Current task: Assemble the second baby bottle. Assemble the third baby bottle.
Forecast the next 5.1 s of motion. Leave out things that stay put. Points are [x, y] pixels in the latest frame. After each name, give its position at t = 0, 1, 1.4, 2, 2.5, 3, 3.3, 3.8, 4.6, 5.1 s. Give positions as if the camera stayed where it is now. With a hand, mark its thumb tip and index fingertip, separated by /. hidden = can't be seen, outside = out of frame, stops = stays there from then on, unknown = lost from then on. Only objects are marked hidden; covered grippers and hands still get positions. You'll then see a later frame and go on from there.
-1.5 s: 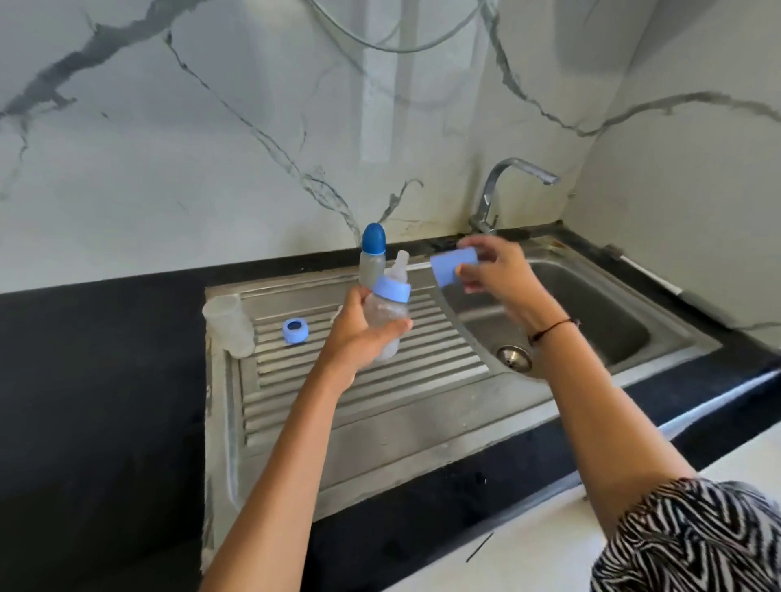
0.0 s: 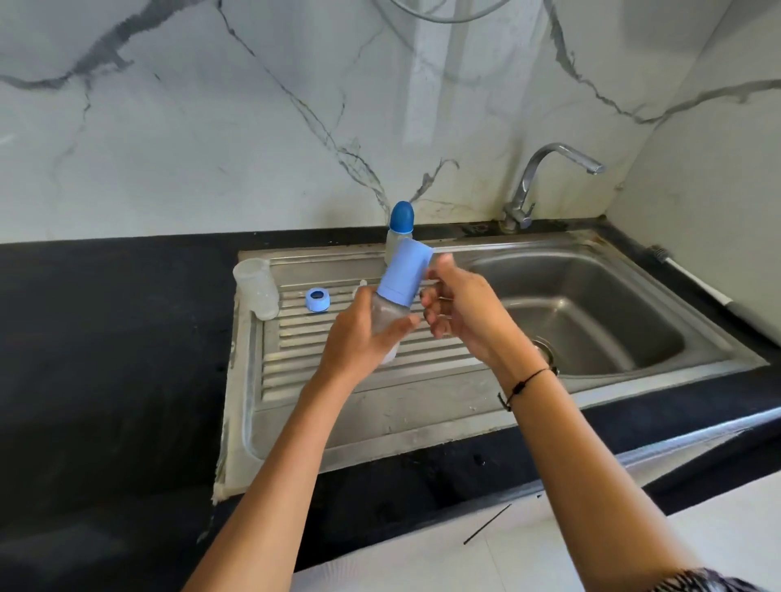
short baby bottle with blue collar and teat: [388, 320] [343, 251] stops
light blue bottle cap: [406, 270] [345, 219] stops
tall clear baby bottle body: [257, 289] [257, 289] [257, 289] [257, 289] [277, 275] [347, 269] [353, 234] [379, 311] [357, 306] [384, 337]
blue bottle collar ring: [317, 299] [317, 299] [317, 299] [317, 299] [323, 285] [426, 259] [460, 273] [459, 328] [420, 306] [416, 305]
left hand: [424, 314]/[386, 300] [331, 251]/[336, 233] [338, 255]/[334, 232] [301, 254]/[306, 235] [280, 254]/[270, 246] [340, 254]/[333, 263] [322, 211]/[342, 222] [382, 279]/[369, 290] [341, 288]/[342, 300] [377, 351]/[383, 307]
right hand: [433, 259]/[413, 280] [354, 251]/[355, 233] [354, 253]/[357, 235] [330, 269]/[320, 266] [314, 281]/[327, 283] [412, 269]/[415, 280] [449, 251]/[444, 269] [465, 309]/[466, 312] [417, 304]/[424, 288] [412, 301]/[407, 287]

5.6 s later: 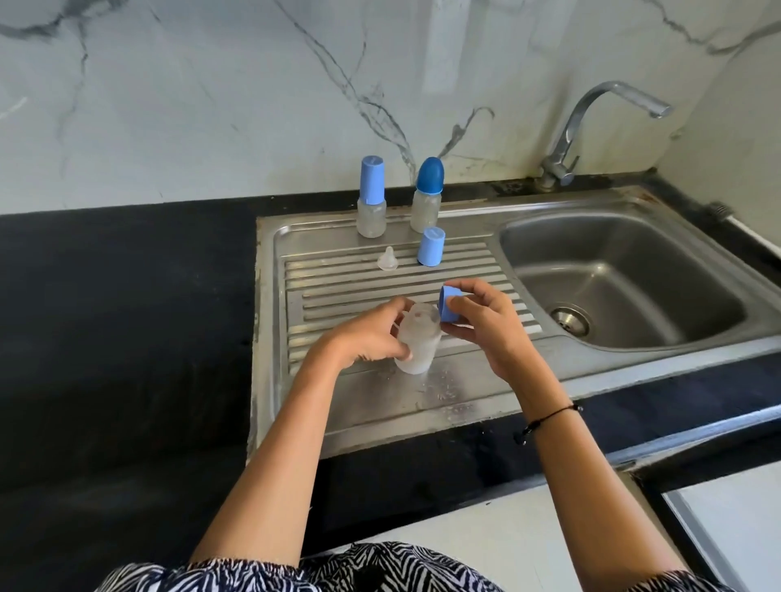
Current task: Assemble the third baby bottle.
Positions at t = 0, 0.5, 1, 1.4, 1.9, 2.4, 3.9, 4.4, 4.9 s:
blue bottle collar ring: [451, 304] [417, 262] [375, 256] [374, 251] [404, 215] [450, 225] [460, 230] [444, 229] [446, 225]
clear silicone teat: [388, 259] [389, 255] [391, 252] [391, 250] [456, 231] [511, 276] [461, 225] [448, 241] [457, 236]
left hand: [412, 355]/[420, 313] [419, 282]/[419, 236] [394, 263]/[374, 247] [392, 255]/[376, 243] [414, 227]/[410, 207] [460, 238]/[454, 220] [483, 239]/[461, 201] [448, 214]/[453, 219] [445, 205]/[463, 217]
right hand: [448, 300]/[442, 287] [420, 254]/[418, 259] [390, 254]/[384, 238] [385, 247]/[388, 245] [465, 248]/[471, 250] [502, 267]/[499, 264] [458, 266]/[461, 250] [452, 240]/[449, 266] [444, 243]/[467, 232]

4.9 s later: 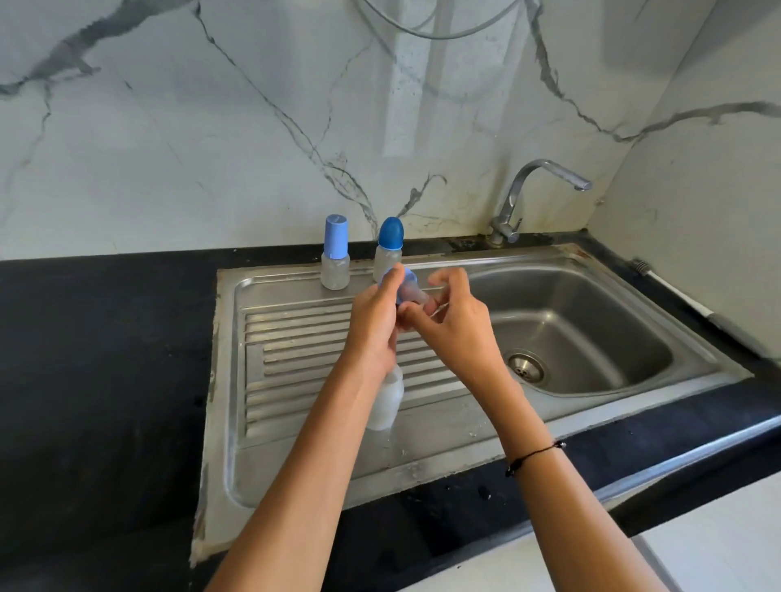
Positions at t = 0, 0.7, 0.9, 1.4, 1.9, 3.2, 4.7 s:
tall clear baby bottle body: [387, 399] [387, 399] [387, 399] [387, 399] [387, 399] [416, 340] [374, 340]
blue bottle collar ring: [404, 284] [402, 288] [400, 293] [386, 281] [396, 323] [415, 291] [393, 307]
clear silicone teat: [414, 294] [408, 294] [410, 297] [395, 291] [405, 311] [416, 266] [402, 292]
left hand: [402, 266]/[419, 277] [391, 275]/[416, 290] [391, 274]/[408, 285] [390, 277]/[408, 288] [362, 296]/[383, 326] [432, 324]/[377, 268] [397, 329]/[344, 270]
right hand: [402, 301]/[423, 291] [415, 288]/[413, 299] [393, 308]/[405, 275] [402, 282]/[401, 291] [374, 337]/[389, 315] [426, 298]/[432, 275] [383, 300]/[372, 315]

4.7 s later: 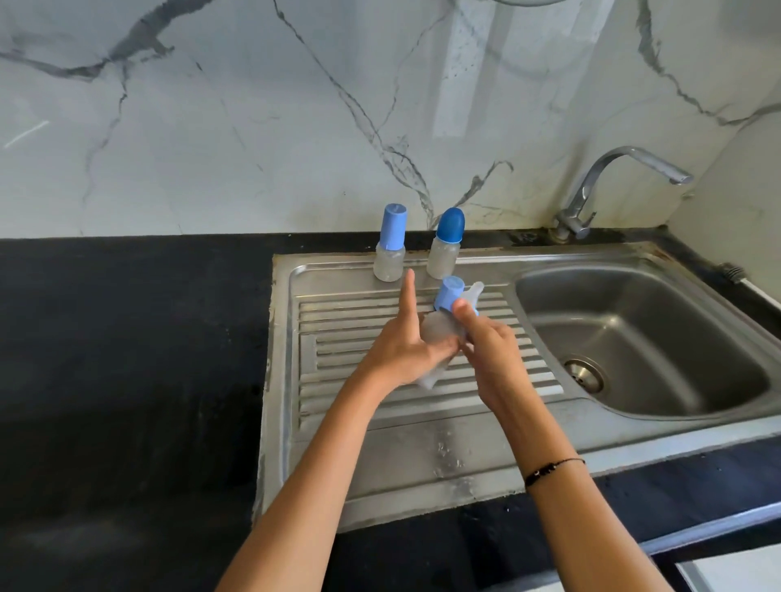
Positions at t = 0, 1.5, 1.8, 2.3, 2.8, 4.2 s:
tall clear baby bottle body: [437, 343] [415, 324] [404, 318] [437, 316] [447, 320] [323, 337]
blue bottle collar ring: [461, 310] [421, 291] [407, 282] [437, 269] [449, 267] [320, 299]
clear silicone teat: [472, 294] [424, 272] [410, 263] [441, 246] [453, 241] [317, 277]
light blue bottle cap: [449, 292] [441, 300] [457, 296] [495, 283] [506, 268] [84, 289]
left hand: [465, 335]/[410, 266] [431, 305]/[419, 298] [419, 297]/[408, 291] [449, 289]/[437, 272] [461, 289]/[448, 271] [340, 315]/[317, 301]
right hand: [451, 302]/[438, 317] [444, 297]/[438, 276] [447, 268]/[473, 289] [501, 272]/[504, 283] [522, 258]/[522, 245] [353, 268]/[341, 273]

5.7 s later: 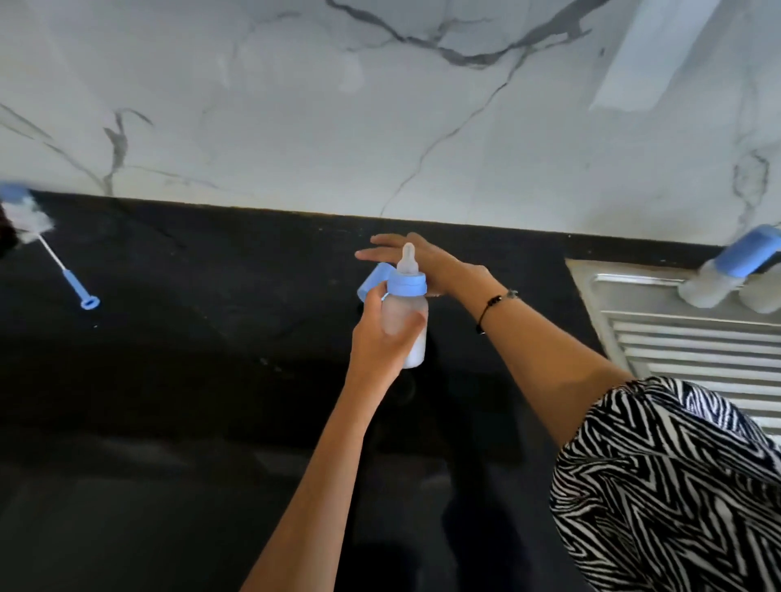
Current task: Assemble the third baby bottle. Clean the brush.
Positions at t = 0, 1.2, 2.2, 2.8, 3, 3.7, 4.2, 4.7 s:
tall clear baby bottle body: [404, 327] outside outside [677, 307] [658, 293] [642, 288] stops
blue bottle collar ring: [406, 284] outside outside [706, 279] [681, 266] stops
clear silicone teat: [408, 259] outside hidden hidden hidden hidden hidden hidden
light blue bottle cap: [373, 282] outside outside [692, 250] [675, 244] stops
left hand: [424, 305]/[393, 276] outside outside [697, 282]/[684, 262] [669, 278]/[668, 255] [653, 289]/[639, 264] [779, 363]/[769, 346] outside
right hand: [385, 284]/[361, 252] outside outside [721, 289]/[727, 250] [690, 270]/[701, 243] [679, 291]/[688, 261] outside outside

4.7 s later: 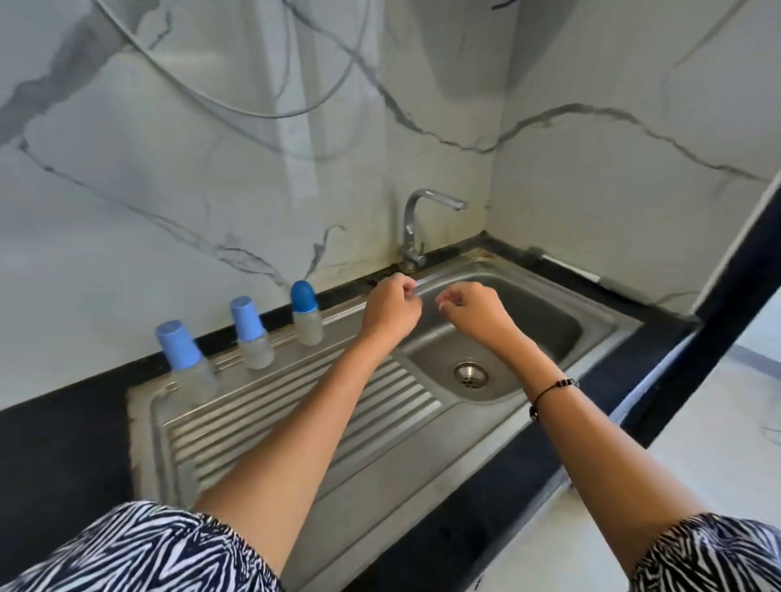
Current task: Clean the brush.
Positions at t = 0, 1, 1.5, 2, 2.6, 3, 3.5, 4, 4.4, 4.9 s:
white and grey bottle brush: [591, 277] [591, 277] [589, 277] [578, 287] [504, 285] [458, 297] [441, 292] [429, 295] [413, 276] [400, 277]
left hand: [412, 293]/[414, 281] [594, 257]/[593, 253] [582, 273]/[579, 272] [580, 276]/[579, 276] [504, 269]/[514, 273] [459, 286]/[466, 283] [443, 282]/[447, 279] [434, 285]/[438, 280] [435, 275]/[440, 279] [423, 274]/[428, 275]
right hand: [443, 301]/[436, 300] [617, 256]/[610, 259] [603, 275]/[597, 270] [586, 272]/[582, 275] [512, 280]/[525, 281] [468, 277]/[467, 283] [424, 267]/[403, 262] [450, 292]/[451, 308] [438, 272]/[441, 286] [438, 284]/[439, 286]

